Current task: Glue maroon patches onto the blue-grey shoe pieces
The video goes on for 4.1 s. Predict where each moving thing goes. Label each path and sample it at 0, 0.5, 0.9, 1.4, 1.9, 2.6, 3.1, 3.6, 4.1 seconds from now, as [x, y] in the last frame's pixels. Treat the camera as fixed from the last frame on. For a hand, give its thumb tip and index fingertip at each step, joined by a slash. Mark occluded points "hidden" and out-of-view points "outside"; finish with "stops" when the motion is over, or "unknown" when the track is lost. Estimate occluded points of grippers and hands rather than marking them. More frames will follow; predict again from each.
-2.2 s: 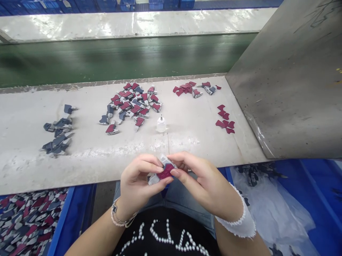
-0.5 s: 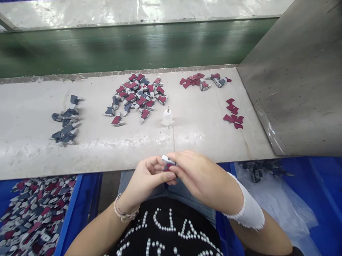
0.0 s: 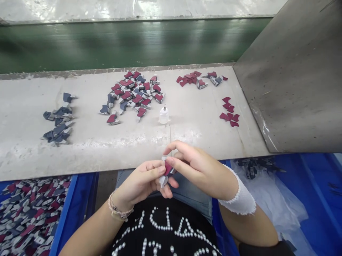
clear plastic glue bottle: [164, 115] [164, 115] [164, 115] [166, 115] [194, 123] [182, 118] [175, 122] [171, 119] [174, 122]
blue-grey shoe piece with maroon patch: [167, 169] [164, 168] [144, 141] [126, 118] stops
blue-grey shoe piece: hidden hidden hidden [62, 132] [68, 109] [155, 127] [154, 131] stops
left hand: [167, 166]/[173, 175] [167, 180]/[171, 176] [119, 101]/[123, 103] [68, 129]/[66, 128] [61, 106]/[67, 105] [163, 136]/[156, 127] [162, 138]/[156, 130] stops
right hand: [167, 157]/[163, 158] [168, 168]/[176, 179] [168, 128]/[170, 123] [165, 110]/[170, 104] [202, 122]/[182, 122] [167, 132]/[172, 115] [160, 130]/[165, 117] [154, 126]/[160, 115] [155, 128]/[165, 120]

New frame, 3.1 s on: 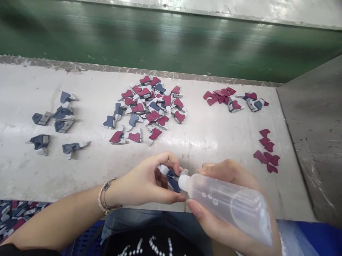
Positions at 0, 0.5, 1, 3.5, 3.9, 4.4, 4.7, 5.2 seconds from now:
clear plastic glue bottle: [226, 204] [224, 205] [228, 213] hidden [217, 154] [203, 151] stops
blue-grey shoe piece: [173, 179] [172, 177] [172, 179] [173, 175] [173, 179] [175, 182] [178, 180] [183, 177]
maroon patch: hidden hidden hidden hidden hidden [271, 157] [260, 154] [192, 189]
left hand: [186, 200]/[176, 175] [186, 197]/[175, 172] [186, 200]/[177, 175] [181, 200]/[172, 171] [182, 198]/[171, 173] [181, 196]/[173, 177] [183, 192]/[178, 178] [183, 186]/[180, 179]
right hand: [189, 194]/[204, 182] [183, 193]/[200, 182] [185, 200]/[206, 193] unknown

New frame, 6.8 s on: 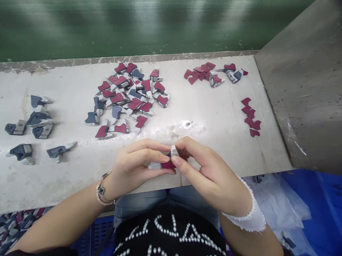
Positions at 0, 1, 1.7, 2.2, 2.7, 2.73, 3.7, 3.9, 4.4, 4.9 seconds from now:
clear plastic glue bottle: [186, 127] [186, 127] [186, 127] [186, 127] [186, 127] [179, 131] [236, 158] [243, 150] [236, 141] [234, 164]
blue-grey shoe piece: [168, 160] [170, 155] [173, 156] [172, 167] [105, 123] stops
maroon patch: [168, 164] hidden [173, 162] [172, 170] [105, 123] stops
blue-grey shoe piece: hidden hidden hidden hidden hidden hidden [114, 135] [165, 146] [168, 148] [162, 155]
left hand: [173, 171]/[169, 164] [168, 159]/[164, 157] [173, 169]/[168, 163] [174, 182]/[178, 177] [95, 112]/[96, 108] [83, 110]/[84, 107] [126, 143]/[121, 114] [175, 155]/[170, 146] [168, 157]/[177, 145] [175, 167]/[157, 152]
right hand: [174, 156]/[176, 163] [176, 160]/[168, 160] [177, 160]/[187, 171] [175, 163]/[183, 191] [186, 136]/[188, 122] [182, 137]/[183, 122] [247, 174]/[201, 139] [253, 158]/[208, 137] [228, 155]/[211, 134] [212, 181]/[206, 147]

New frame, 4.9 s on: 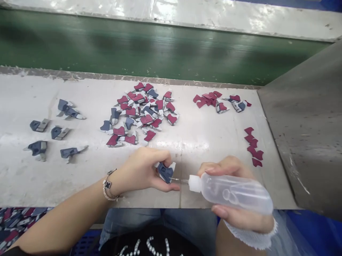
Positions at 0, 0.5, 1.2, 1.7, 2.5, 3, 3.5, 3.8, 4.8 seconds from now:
clear plastic glue bottle: [232, 193] [201, 197] [194, 195] [194, 196] [194, 198] [206, 211] [208, 208] [209, 212] hidden
blue-grey shoe piece: [166, 172] [167, 180] [165, 180] [166, 180] [165, 182] [167, 182] [167, 181] [166, 180] [168, 182]
left hand: [177, 186]/[162, 169] [179, 197]/[168, 178] [171, 186]/[164, 177] [172, 185]/[162, 177] [172, 187]/[162, 179] [173, 190]/[163, 178] [174, 191]/[162, 177] [172, 190]/[162, 176] [176, 193]/[163, 178]
right hand: [212, 206]/[209, 172] [180, 192]/[188, 181] [170, 194]/[182, 185] [169, 193]/[184, 186] [168, 199]/[186, 192] [172, 211]/[187, 199] [177, 203]/[191, 196] [174, 205]/[199, 206] unknown

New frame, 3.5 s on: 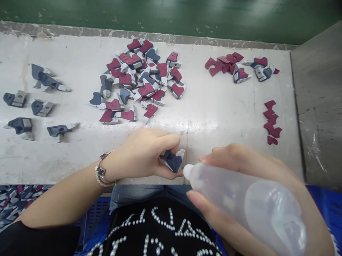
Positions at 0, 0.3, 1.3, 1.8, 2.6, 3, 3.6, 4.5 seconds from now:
clear plastic glue bottle: [247, 203] [253, 209] hidden hidden [213, 128] [204, 126] stops
blue-grey shoe piece: [173, 160] [172, 159] [174, 162] [173, 161] [177, 167] [178, 158] [179, 154] [184, 153]
maroon patch: hidden hidden hidden hidden hidden hidden [241, 146] [182, 159]
left hand: [180, 170]/[168, 156] [179, 170]/[167, 155] [183, 173]/[168, 158] [184, 174]/[168, 157] [185, 189]/[171, 162] [183, 168]/[181, 159] [185, 163]/[179, 152] [189, 166]/[179, 157]
right hand: [189, 187]/[211, 181] [186, 191]/[225, 194] unknown

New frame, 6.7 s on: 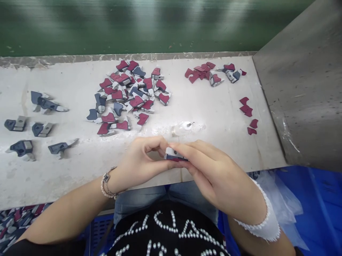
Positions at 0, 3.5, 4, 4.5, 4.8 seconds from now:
clear plastic glue bottle: [187, 127] [187, 127] [182, 129] [201, 130] [231, 135]
left hand: [183, 163]/[172, 159] [149, 211]/[138, 251] [148, 199]/[142, 235] [155, 151]/[154, 136] [159, 156]/[156, 146]

